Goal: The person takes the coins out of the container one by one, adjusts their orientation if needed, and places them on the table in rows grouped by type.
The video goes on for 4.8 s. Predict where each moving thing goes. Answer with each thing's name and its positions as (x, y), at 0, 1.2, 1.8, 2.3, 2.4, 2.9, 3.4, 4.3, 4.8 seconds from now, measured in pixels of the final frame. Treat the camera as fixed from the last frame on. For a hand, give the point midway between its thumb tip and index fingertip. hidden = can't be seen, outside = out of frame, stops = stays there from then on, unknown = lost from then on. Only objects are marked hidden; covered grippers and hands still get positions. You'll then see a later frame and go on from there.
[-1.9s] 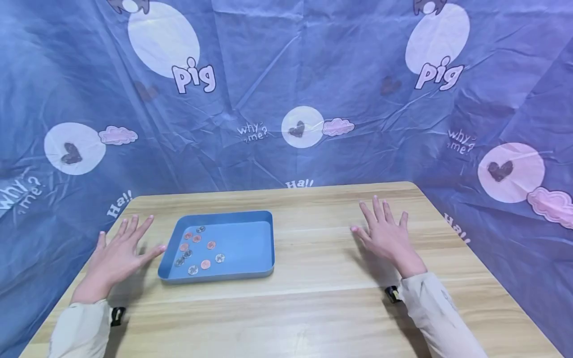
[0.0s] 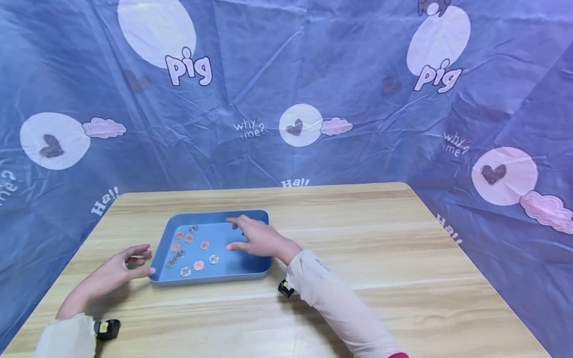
silver coin: (214, 260) (214, 259) (214, 260) (217, 261) (218, 261) (219, 260) (225, 252) (239, 227) (267, 212)
right hand: (229, 235) (214, 262) (214, 265) (219, 266) (219, 266) (221, 264) (227, 255) (239, 229) (270, 214)

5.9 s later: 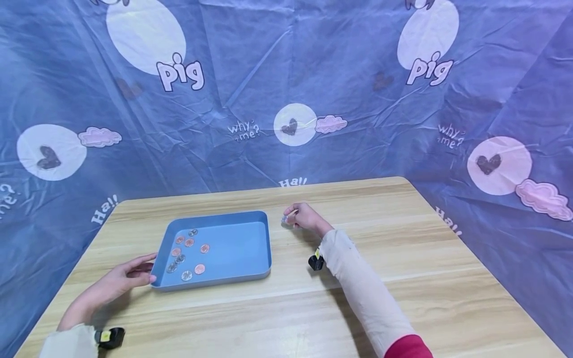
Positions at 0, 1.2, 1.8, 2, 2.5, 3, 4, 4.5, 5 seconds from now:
right hand: (290, 221) (287, 225) (290, 208) (282, 206) (252, 212) (218, 242) (200, 270) (200, 274) (202, 275)

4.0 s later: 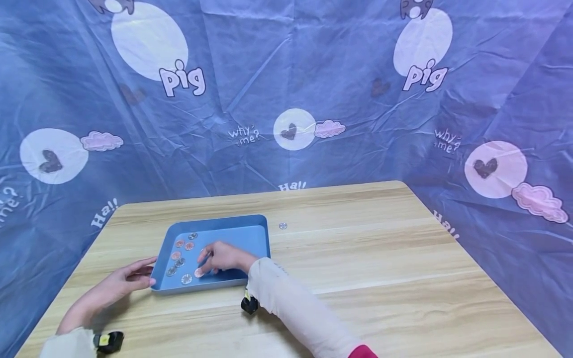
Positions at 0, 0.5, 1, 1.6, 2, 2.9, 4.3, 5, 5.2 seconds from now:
copper coin: (199, 272) (199, 272) (199, 273) (201, 273) (203, 271) (193, 260) (270, 225) (283, 240) (285, 242)
right hand: (200, 272) (200, 277) (201, 278) (203, 278) (204, 275) (193, 262) (274, 226) (287, 243) (288, 245)

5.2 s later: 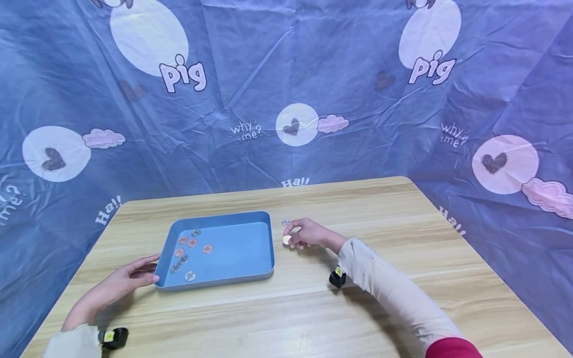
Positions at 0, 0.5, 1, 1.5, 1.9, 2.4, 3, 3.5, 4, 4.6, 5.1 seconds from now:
right hand: (291, 242) (292, 247) (292, 246) (293, 246) (294, 245) (288, 226) (251, 217) (221, 230) (209, 234) (204, 246) (204, 249)

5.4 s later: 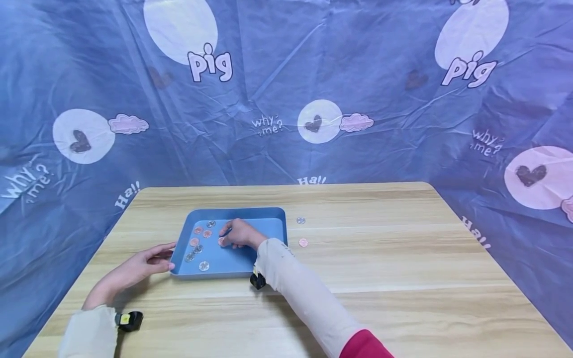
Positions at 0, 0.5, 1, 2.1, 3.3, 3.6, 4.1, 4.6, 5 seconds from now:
copper coin: (221, 241) (221, 241) (222, 243) (231, 232) (301, 230) (312, 236) (314, 242) stops
right hand: (222, 243) (224, 245) (225, 247) (232, 233) (305, 232) (316, 238) (317, 246) stops

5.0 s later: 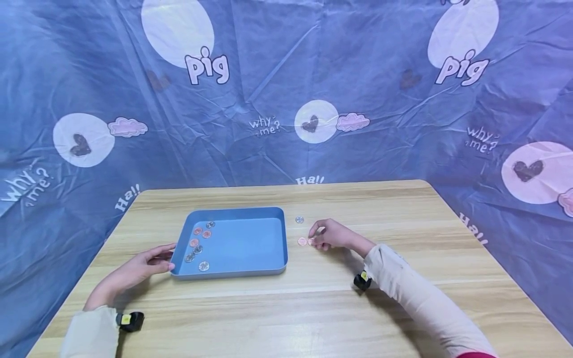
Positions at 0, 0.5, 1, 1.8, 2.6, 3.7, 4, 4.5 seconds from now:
right hand: (317, 243) (310, 229) (279, 222) (210, 258) (204, 268) (206, 272) (208, 271) (214, 266)

